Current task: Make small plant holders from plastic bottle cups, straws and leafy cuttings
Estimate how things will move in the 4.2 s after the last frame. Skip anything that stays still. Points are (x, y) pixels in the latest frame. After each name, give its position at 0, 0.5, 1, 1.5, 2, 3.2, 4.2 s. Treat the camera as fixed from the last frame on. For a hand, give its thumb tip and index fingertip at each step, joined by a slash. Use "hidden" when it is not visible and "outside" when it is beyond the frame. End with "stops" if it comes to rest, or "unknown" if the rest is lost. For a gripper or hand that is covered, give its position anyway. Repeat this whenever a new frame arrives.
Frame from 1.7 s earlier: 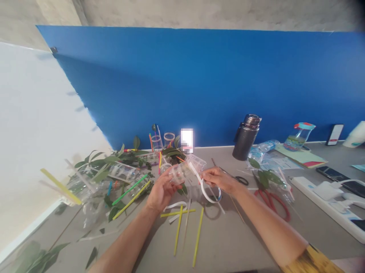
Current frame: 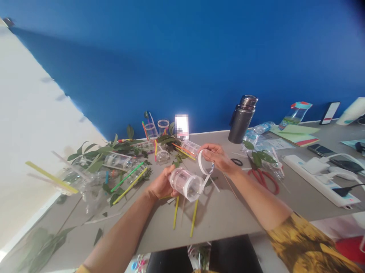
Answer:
clear plastic bottle cup: (186, 184) (189, 188) (191, 188) (188, 185) (186, 188) (186, 186) (185, 196)
white tape roll: (206, 162) (206, 164) (207, 169) (203, 165) (195, 184) stops
black-handled scissors: (233, 161) (233, 161) (233, 161) (233, 161) (233, 161) (227, 181) (226, 185)
yellow straw: (176, 211) (176, 211) (176, 211) (182, 202) hidden (184, 197) (184, 197)
left hand: (176, 165)/(187, 179) (182, 167)/(180, 184) (185, 172)/(186, 182) (183, 174)/(187, 175) (184, 168)/(180, 184) (181, 165)/(178, 186) (179, 175)/(185, 186)
right hand: (202, 151)/(198, 154) (203, 152)/(199, 156) (204, 158)/(199, 159) (200, 151)/(199, 156) (229, 154)/(229, 158) (230, 182)/(231, 177) (233, 193)/(233, 188)

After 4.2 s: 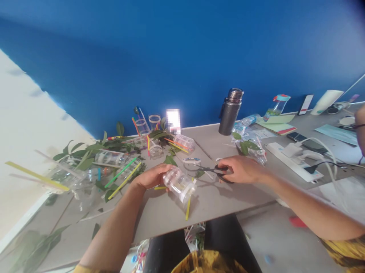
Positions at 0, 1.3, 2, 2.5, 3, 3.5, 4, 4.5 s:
clear plastic bottle cup: (179, 184) (187, 192) (188, 177) (189, 172) (178, 163) (169, 152) (166, 146) (173, 148)
white tape roll: (192, 165) (192, 165) (192, 165) (192, 165) (192, 165) (192, 165) (183, 158) (183, 164)
black-handled scissors: (216, 171) (225, 152) (223, 154) (220, 154) stops
left hand: (172, 166)/(178, 177) (180, 178)/(190, 181) (176, 172)/(187, 166) (178, 170)/(187, 163) (164, 157)/(176, 155) (157, 149)/(166, 150) (157, 147)/(164, 147) (167, 152)/(164, 144)
right hand: (222, 178)/(222, 174) (229, 158)/(231, 157) (228, 157)/(229, 157) (208, 181)/(201, 165) (208, 157)/(205, 160) (195, 166)/(192, 170) (190, 159)/(190, 161) (186, 160)/(186, 163)

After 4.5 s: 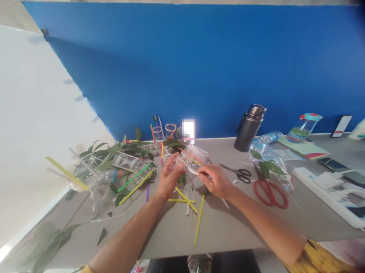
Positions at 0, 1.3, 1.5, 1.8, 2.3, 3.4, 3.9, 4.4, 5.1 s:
clear plastic bottle cup: (188, 159) (193, 161) (193, 161) (193, 160) (188, 160) (179, 158) (189, 160) (192, 160) (195, 162)
white tape roll: (198, 179) (201, 182) (202, 182) (202, 182) (203, 183) (202, 187) (204, 186) stops
left hand: (182, 163)/(178, 154) (183, 164)/(187, 161) (188, 169)/(189, 164) (186, 167)/(187, 166) (188, 168)/(180, 160) (183, 164)/(174, 155) (188, 165)/(189, 163) (185, 165)/(186, 167) (186, 166)/(189, 167)

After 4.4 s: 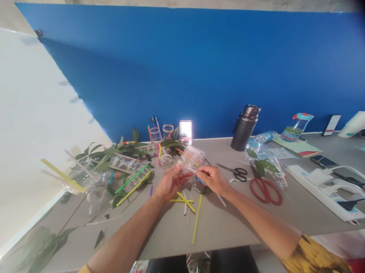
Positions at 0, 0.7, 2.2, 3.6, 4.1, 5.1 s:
left hand: (182, 165)/(184, 167) (184, 166)/(187, 167) (189, 170)/(188, 165) (186, 165)/(193, 175) (189, 170)/(185, 164) (185, 168)/(183, 163)
right hand: (197, 173)/(198, 179) (196, 173)/(196, 178) (194, 176)/(194, 166) (196, 175)/(196, 167) (197, 172)/(197, 166) (198, 169)/(197, 173)

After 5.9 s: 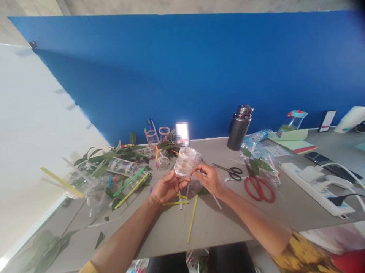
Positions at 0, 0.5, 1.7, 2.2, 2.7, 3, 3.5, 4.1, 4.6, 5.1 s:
clear plastic bottle cup: (185, 163) (187, 163) (170, 157) (172, 157) (173, 159) (173, 159) (173, 159) (177, 162) (177, 161) (173, 158)
white tape roll: (197, 180) (196, 182) (189, 178) (187, 182) (185, 185) (186, 185) (185, 186) (185, 188) stops
black-handled scissors: (229, 171) (229, 171) (229, 171) (229, 172) (227, 174) (228, 173) (229, 168) (199, 176) (191, 179) (196, 181)
left hand: (176, 169)/(185, 170) (175, 167)/(187, 167) (166, 166)/(167, 158) (165, 166)/(169, 160) (167, 167)/(171, 159) (167, 166)/(171, 159) (167, 166)/(170, 159) (170, 169)/(173, 158) (168, 168)/(173, 157) (164, 165)/(172, 163)
right hand: (192, 172)/(193, 172) (193, 173)/(192, 167) (209, 164)/(207, 169) (240, 178)/(239, 176) (236, 178)/(237, 176) (236, 178)/(234, 172) (235, 175)/(234, 170) (209, 177)/(219, 169) (203, 175)/(215, 170) (204, 184)/(209, 181)

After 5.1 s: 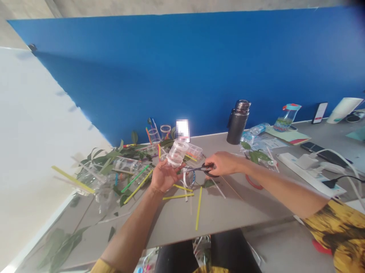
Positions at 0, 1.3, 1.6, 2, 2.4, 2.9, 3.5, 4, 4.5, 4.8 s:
white tape roll: (189, 178) (179, 176) (179, 177) (179, 177) (179, 173) (203, 185) stops
black-handled scissors: (202, 168) (218, 168) (209, 162) stops
left hand: (169, 159)/(176, 158) (164, 157)/(176, 158) (166, 156)/(175, 159) (166, 156)/(174, 160) (162, 156)/(172, 158) (163, 156)/(174, 158) (171, 156)/(186, 162) (177, 161)/(177, 158) stops
right hand: (208, 175)/(213, 173) (223, 166)/(224, 166) (185, 163)/(189, 164) (178, 161)/(185, 166) (184, 170)/(185, 167) (200, 177)/(200, 176) (182, 168)/(176, 159) (181, 166)/(177, 158) (182, 164)/(179, 153) (181, 165)/(178, 153)

